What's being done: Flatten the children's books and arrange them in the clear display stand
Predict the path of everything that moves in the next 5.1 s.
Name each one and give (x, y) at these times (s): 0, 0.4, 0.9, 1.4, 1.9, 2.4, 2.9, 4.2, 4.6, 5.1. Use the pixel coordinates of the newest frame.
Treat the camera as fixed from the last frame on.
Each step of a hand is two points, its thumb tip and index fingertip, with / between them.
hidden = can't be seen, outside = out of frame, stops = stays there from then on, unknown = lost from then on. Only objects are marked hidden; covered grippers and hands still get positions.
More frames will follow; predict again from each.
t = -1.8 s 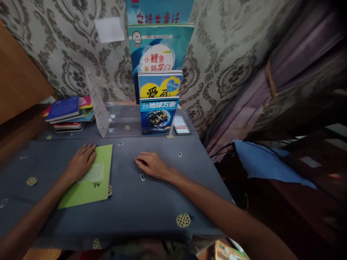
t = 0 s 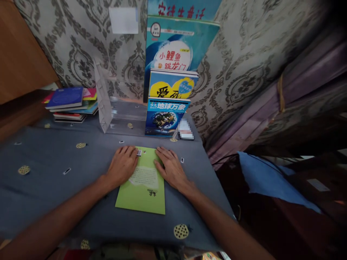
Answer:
left hand: (137, 156)/(139, 151) (137, 156)/(139, 152) (137, 157)/(140, 152) (144, 159)/(148, 153) (156, 162)/(163, 156) (159, 183)/(168, 173) (159, 218)/(170, 194) (125, 170)/(134, 165) (118, 201)/(133, 196) (138, 200)/(151, 195)
right hand: (156, 161)/(153, 151) (156, 161)/(153, 151) (156, 161)/(153, 151) (159, 158)/(155, 152) (167, 154)/(160, 144) (166, 154)/(159, 147) (165, 154)/(158, 147) (136, 172)/(130, 161) (145, 215)/(134, 198) (158, 173)/(151, 161)

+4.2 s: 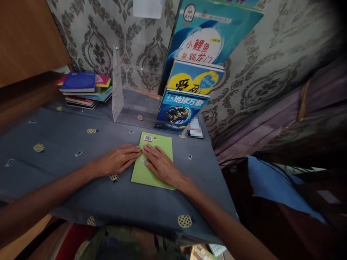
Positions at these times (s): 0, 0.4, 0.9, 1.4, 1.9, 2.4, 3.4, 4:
green children's book with a girl on the cover: (155, 159) (155, 159) (155, 159) (155, 159) (164, 170) (154, 210) (187, 167) (168, 166)
left hand: (135, 159)/(143, 155) (128, 187)/(143, 184) (148, 189)/(160, 186) (164, 154)/(168, 146) (162, 194)/(173, 176) (143, 249)/(173, 229) (188, 132)/(159, 136) (158, 137)/(155, 139)
right hand: (146, 163)/(139, 151) (153, 203)/(142, 186) (167, 167)/(161, 154) (170, 143)/(164, 136) (165, 154)/(162, 143) (164, 197)/(162, 173) (181, 179)/(177, 187) (180, 169)/(182, 179)

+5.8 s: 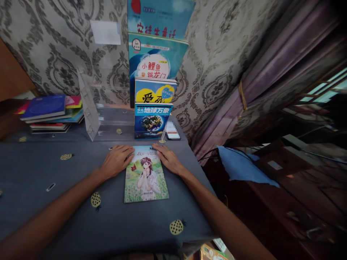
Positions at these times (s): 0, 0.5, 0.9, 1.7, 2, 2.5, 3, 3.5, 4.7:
left hand: (133, 155)/(135, 151) (147, 152)/(151, 151) (148, 151)/(152, 149) (151, 157)/(157, 153) (153, 156)/(158, 151) (151, 166)/(159, 162) (153, 182)/(162, 179) (156, 199)/(160, 183) (117, 208)/(137, 197)
right hand: (157, 152)/(150, 146) (157, 154)/(150, 146) (158, 157)/(150, 149) (159, 165)/(151, 157) (158, 167)/(152, 158) (161, 175)/(153, 166) (164, 201)/(158, 182) (161, 197)/(156, 181) (146, 222)/(138, 198)

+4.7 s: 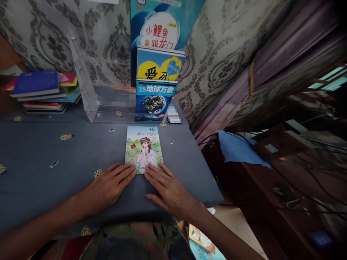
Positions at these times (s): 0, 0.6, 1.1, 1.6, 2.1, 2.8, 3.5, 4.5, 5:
green children's book with a girl on the cover: (144, 149) (144, 149) (144, 149) (144, 149) (144, 149) (144, 149) (134, 153) (127, 153) (126, 153)
left hand: (121, 183)/(138, 173) (131, 172)/(137, 170) (131, 138)/(135, 136) (131, 137)/(136, 133) (131, 136)/(136, 132) (131, 136)/(136, 132) (132, 136)/(135, 134) (151, 150)/(147, 147) (151, 152)/(148, 144)
right hand: (147, 194)/(140, 174) (148, 151)/(142, 140) (154, 136)/(150, 129) (154, 136)/(149, 129) (154, 136)/(149, 130) (154, 136)/(151, 129) (158, 135)/(150, 131) (158, 137)/(152, 133) (156, 141)/(148, 139)

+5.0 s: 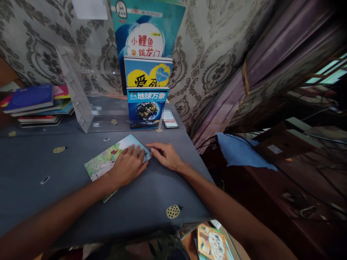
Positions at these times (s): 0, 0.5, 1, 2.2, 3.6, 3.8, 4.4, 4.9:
green children's book with a girl on the cover: (118, 164) (118, 164) (119, 158) (119, 157) (123, 156) stops
left hand: (147, 161)/(144, 152) (142, 156)/(144, 149) (134, 147)/(136, 140) (123, 143)/(129, 138) (117, 157)/(127, 155) (118, 161)/(127, 159) (118, 165)/(127, 163) (104, 176)/(116, 170)
right hand: (151, 149)/(143, 147) (148, 151)/(142, 151) (143, 143)/(138, 144) (122, 186)/(116, 177) (136, 155)/(129, 148) (133, 163)/(125, 159) (132, 166)/(123, 162) (140, 173)/(130, 171)

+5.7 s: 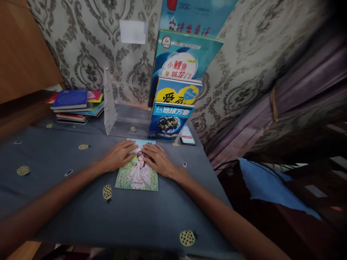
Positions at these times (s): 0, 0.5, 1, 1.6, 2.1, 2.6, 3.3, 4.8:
left hand: (135, 155)/(138, 148) (134, 151)/(137, 144) (151, 150)/(155, 145) (152, 150)/(156, 145) (131, 148)/(134, 142) (127, 148)/(132, 143) (128, 148)/(132, 144) (139, 152)/(144, 146)
right hand: (144, 158)/(141, 151) (151, 149)/(148, 143) (158, 147)/(153, 137) (160, 147)/(154, 138) (159, 148)/(151, 142) (158, 150)/(151, 145) (148, 153)/(148, 144) (151, 171)/(148, 157)

